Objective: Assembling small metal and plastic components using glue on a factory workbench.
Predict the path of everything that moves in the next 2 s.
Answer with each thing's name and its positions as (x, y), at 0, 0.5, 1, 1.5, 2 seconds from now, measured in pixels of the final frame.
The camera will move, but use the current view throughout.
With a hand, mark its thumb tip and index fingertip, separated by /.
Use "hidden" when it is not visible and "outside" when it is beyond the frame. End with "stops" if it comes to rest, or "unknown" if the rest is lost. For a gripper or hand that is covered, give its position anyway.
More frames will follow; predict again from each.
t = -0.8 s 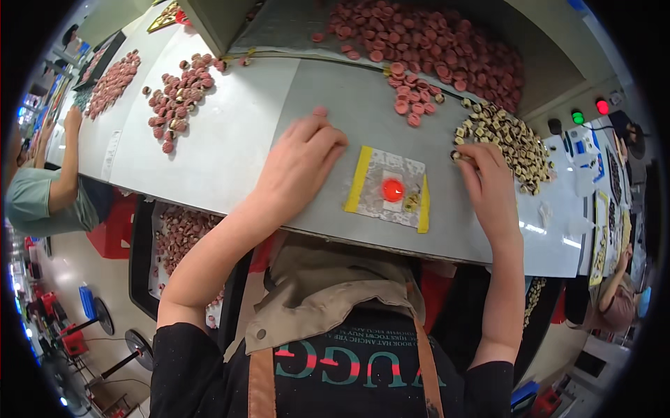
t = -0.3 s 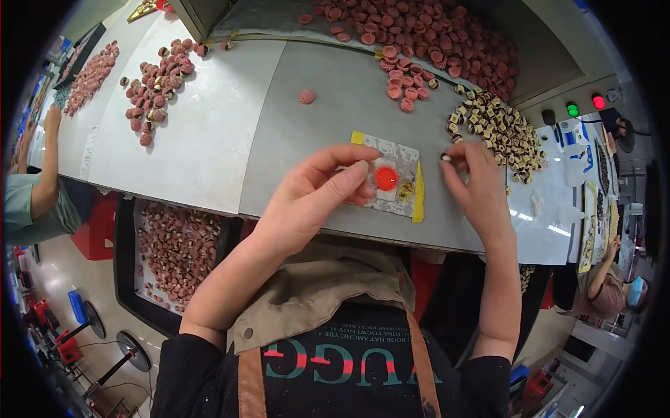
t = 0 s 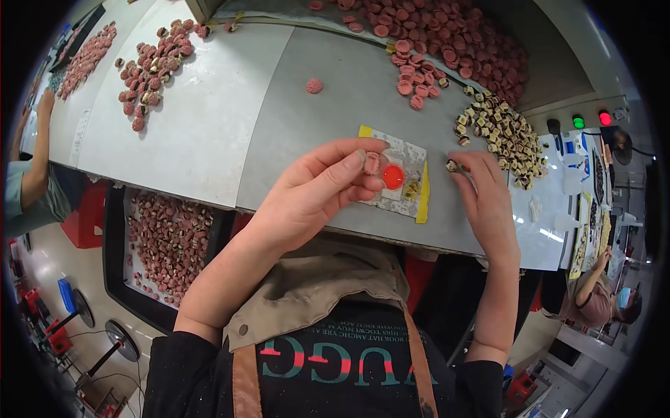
small pink plastic cap: (372, 163) (376, 165) (379, 165) (396, 177) (392, 197)
small cream and dark brown figurine head: (452, 166) (399, 177) (396, 172) (402, 183) (395, 203)
left hand: (354, 153)/(381, 143) (358, 162)/(379, 141) (362, 163)/(380, 145) (384, 181)/(398, 164) (393, 213)/(398, 165)
right hand: (460, 175)/(462, 160) (410, 185)/(415, 172) (406, 181)/(406, 170) (400, 192)/(408, 175) (394, 209)/(402, 188)

